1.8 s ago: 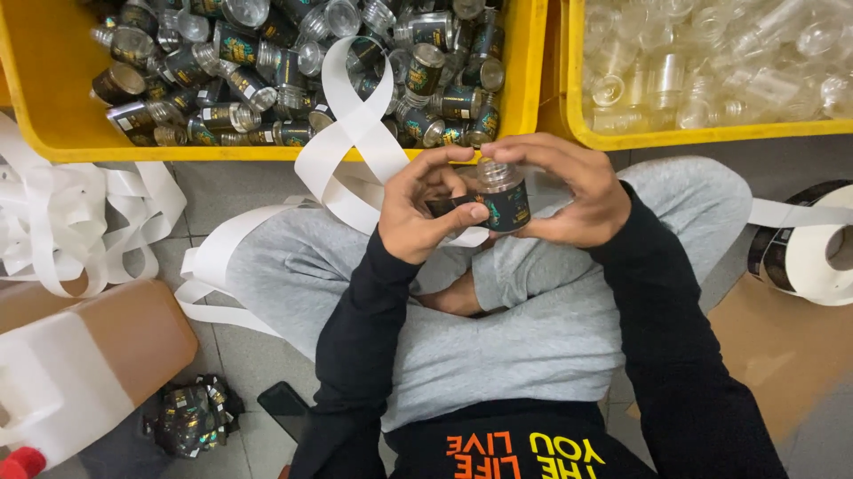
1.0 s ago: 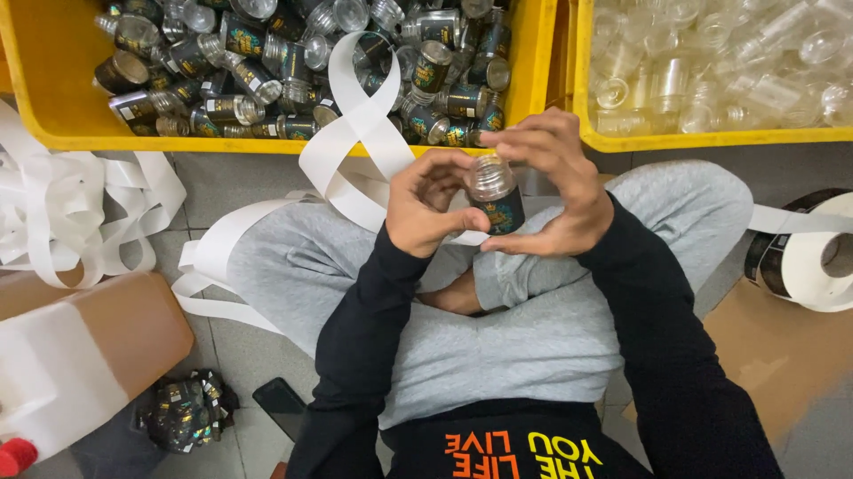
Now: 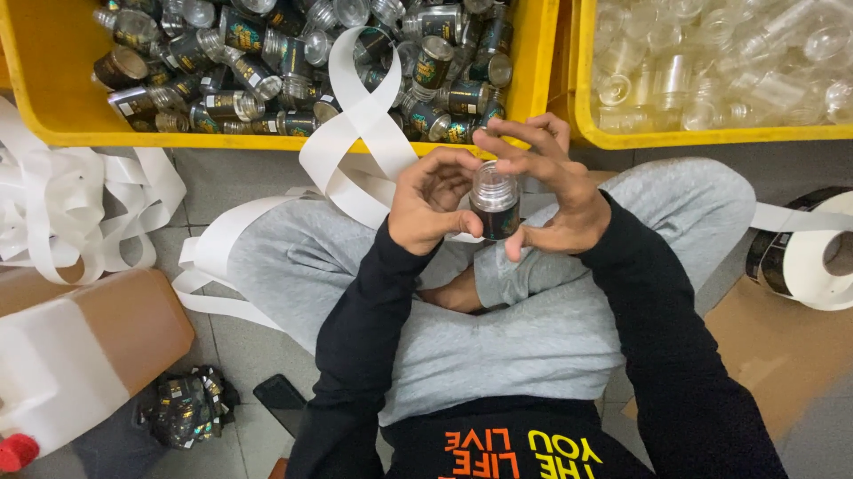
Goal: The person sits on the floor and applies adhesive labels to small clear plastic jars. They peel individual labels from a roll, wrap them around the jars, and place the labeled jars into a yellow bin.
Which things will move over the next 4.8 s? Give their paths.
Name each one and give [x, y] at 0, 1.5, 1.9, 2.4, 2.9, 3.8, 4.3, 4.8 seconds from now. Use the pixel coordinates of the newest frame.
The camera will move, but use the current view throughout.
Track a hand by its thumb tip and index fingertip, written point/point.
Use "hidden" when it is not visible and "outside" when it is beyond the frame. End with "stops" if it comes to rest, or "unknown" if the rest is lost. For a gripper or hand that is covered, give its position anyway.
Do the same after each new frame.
small clear plastic jar with black label: [494, 202] [512, 196] [506, 202] [496, 203] stops
left hand: [486, 233]/[478, 160] [506, 228]/[496, 158] [503, 254]/[492, 162] [487, 215]/[482, 166] [503, 248]/[487, 159] [499, 221]/[495, 155] [510, 262]/[516, 163] [520, 258]/[513, 154]
right hand: [496, 263]/[490, 168] [493, 229]/[505, 153] [491, 235]/[496, 164] [484, 235]/[487, 167] [478, 237]/[486, 158] [488, 232]/[491, 164] [486, 253]/[483, 168] [484, 255]/[479, 163]

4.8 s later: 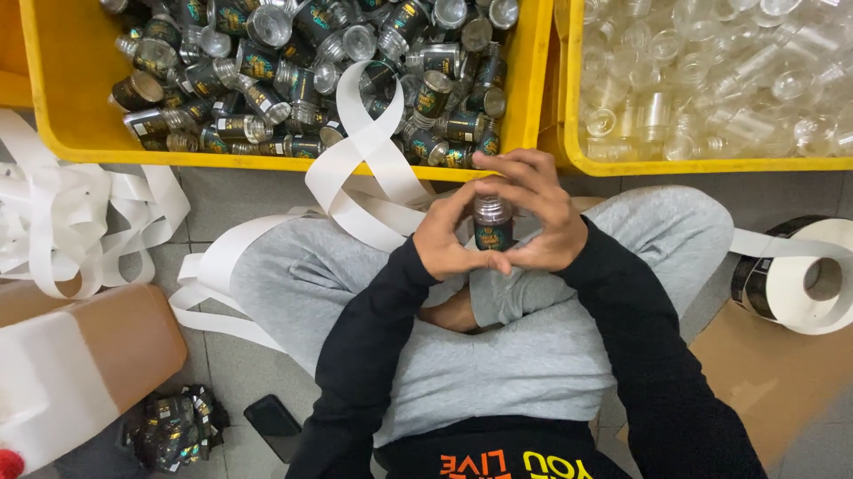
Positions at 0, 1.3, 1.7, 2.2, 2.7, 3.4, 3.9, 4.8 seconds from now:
small clear plastic jar with black label: [492, 222] [493, 221] [492, 216] [485, 213] [487, 205] [483, 214] [451, 233] [292, 133]
long white backing strip with black labels: [416, 224] [416, 224] [416, 224] [416, 224] [416, 224] [416, 224] [416, 224] [495, 218]
left hand: [513, 274]/[506, 177] [494, 251]/[496, 175] [497, 248]/[502, 181] [481, 216]/[496, 185] [489, 218]/[493, 185] [506, 251]/[491, 192] [460, 283]/[472, 207] [498, 236]/[501, 202]
right hand: [479, 271]/[474, 185] [480, 252]/[484, 173] [481, 250]/[488, 172] [473, 246]/[482, 168] [474, 239]/[491, 158] [475, 259]/[477, 170] [573, 270]/[511, 156] [504, 189]/[510, 158]

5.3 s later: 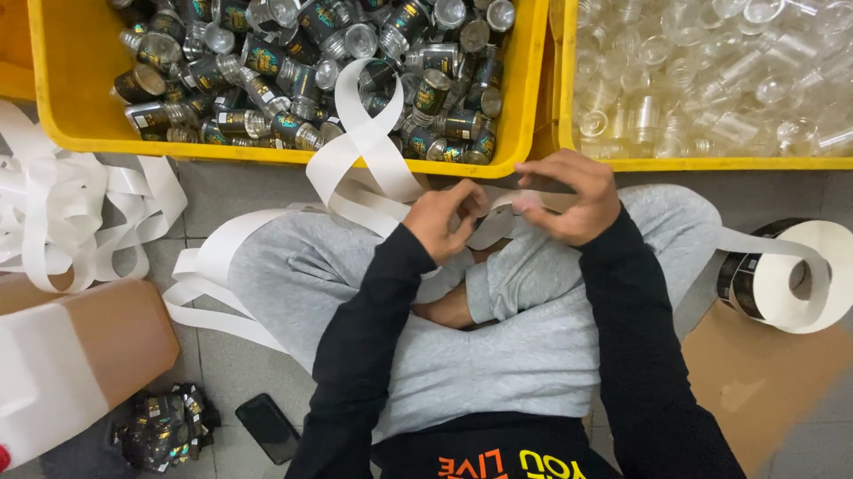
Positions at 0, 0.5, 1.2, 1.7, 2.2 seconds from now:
long white backing strip with black labels: [493, 213] [477, 222] [499, 198] [496, 198] [491, 205]
left hand: [472, 221]/[483, 202] [449, 214]/[457, 208] [505, 215]/[501, 197] [495, 211]/[495, 205] [469, 205]/[474, 209]
right hand: [515, 203]/[518, 171] [498, 208]/[500, 208] [505, 208]/[507, 210] [500, 212]/[500, 216] [504, 206]/[506, 209]

